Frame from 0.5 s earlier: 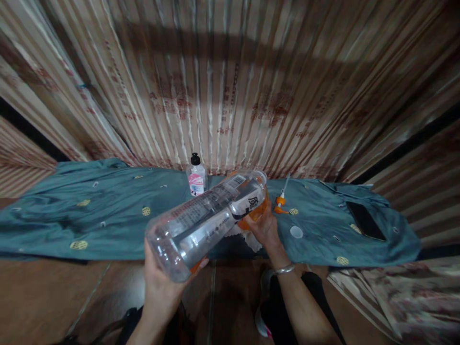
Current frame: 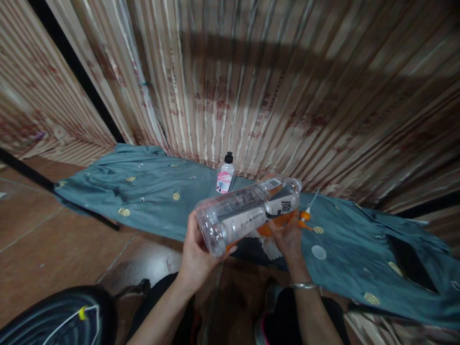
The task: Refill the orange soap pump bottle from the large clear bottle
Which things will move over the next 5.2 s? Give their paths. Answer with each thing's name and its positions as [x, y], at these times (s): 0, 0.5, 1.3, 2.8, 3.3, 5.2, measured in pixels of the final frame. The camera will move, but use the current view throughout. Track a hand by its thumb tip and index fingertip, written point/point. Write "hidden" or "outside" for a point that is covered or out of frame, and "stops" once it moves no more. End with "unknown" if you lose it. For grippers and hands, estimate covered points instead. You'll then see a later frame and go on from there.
large clear plastic bottle: [246, 212] [246, 212] [250, 208] [251, 203] [250, 203] [279, 223]
orange soap bottle: [283, 216] [279, 214] [277, 204] [274, 201] [275, 202] [287, 189]
left hand: [237, 245]/[212, 206] [226, 249]/[212, 208] [213, 221]/[220, 210] [220, 214]/[236, 214] [223, 210]/[239, 211] [267, 252]/[258, 221]
right hand: [266, 215]/[284, 207] [265, 212]/[284, 205] [264, 210]/[282, 201] [262, 209]/[282, 199] [262, 210]/[281, 201] [269, 212]/[274, 205]

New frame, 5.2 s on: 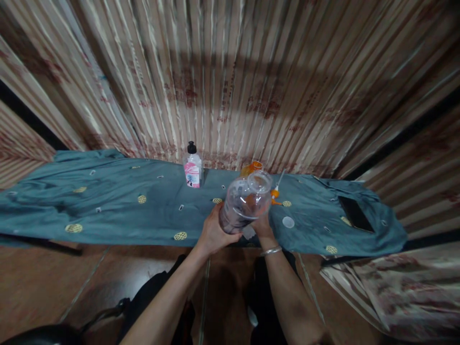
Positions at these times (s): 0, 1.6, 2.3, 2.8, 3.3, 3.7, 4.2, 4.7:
large clear plastic bottle: [244, 202] [184, 192] stops
orange soap bottle: [252, 172] [247, 187] [246, 191] stops
orange pump head with tube: [275, 195] [275, 195] [275, 195] [275, 195] [275, 195] [272, 194] [297, 172] [434, 169]
left hand: [240, 234]/[229, 207] [176, 216]/[169, 208] [234, 206]/[219, 186] [247, 197]/[242, 185] [246, 197]/[240, 186] [251, 212]/[236, 186] [251, 212]/[235, 185] [248, 204]/[239, 188]
right hand: [239, 197]/[243, 189] [236, 198]/[251, 186] [238, 201]/[247, 187] [239, 204]/[245, 187] [277, 181]/[275, 175] [272, 194]/[266, 194] [295, 176]/[291, 164] [437, 166]/[431, 159]

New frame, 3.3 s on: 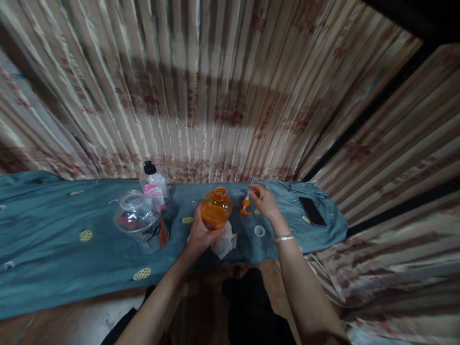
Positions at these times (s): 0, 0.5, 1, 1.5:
orange pump head with tube: [246, 204] [244, 205] [262, 186] [356, 187]
left hand: [217, 215]/[211, 204] [224, 230]/[206, 203] [223, 230]/[206, 203] [220, 222]/[210, 205]
right hand: [247, 194]/[244, 187] [244, 205]/[239, 206] [261, 191]/[256, 180] [357, 186]/[353, 179]

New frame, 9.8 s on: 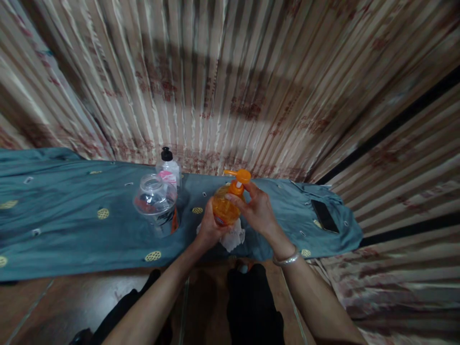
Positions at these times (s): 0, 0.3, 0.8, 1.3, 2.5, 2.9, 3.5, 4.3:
orange pump head with tube: [239, 183] [236, 184] [221, 182] [222, 182] [230, 181] [229, 185] [237, 181] [241, 178]
white tissue: [231, 236] [231, 236] [230, 239] [238, 216] [243, 201] [245, 204] [239, 217] [247, 215]
right hand: [227, 194]/[230, 188] [249, 196]/[244, 189] [232, 219]/[231, 217] [237, 206]/[235, 210] [239, 208]/[231, 199] [235, 213]/[234, 200] [233, 220]/[228, 210] [226, 216]/[231, 206]

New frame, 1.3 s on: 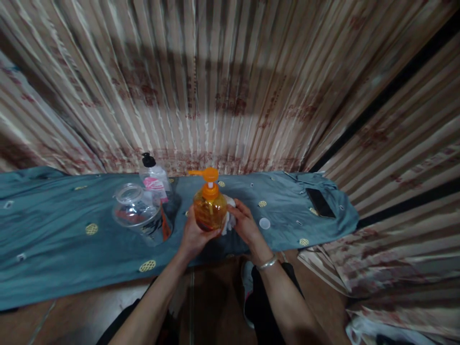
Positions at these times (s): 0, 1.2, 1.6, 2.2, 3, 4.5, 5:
orange soap bottle: [210, 209] [213, 207] [211, 209] [218, 208] [224, 204] [223, 207] [221, 209]
orange pump head with tube: [211, 183] [218, 180] [218, 185] [226, 179] [229, 177] [227, 179] [224, 182]
white tissue: [229, 216] [231, 200] [231, 203] [231, 215] [238, 213] hidden hidden
left hand: [221, 228]/[203, 205] [219, 225]/[201, 200] [212, 218]/[206, 205] [214, 233]/[206, 211] [214, 224]/[207, 204] [230, 229]/[211, 202] [232, 225]/[212, 203]
right hand: [226, 205]/[226, 210] [227, 207]/[221, 198] [222, 214]/[223, 200] [225, 219]/[222, 210] [217, 217]/[223, 206] unknown

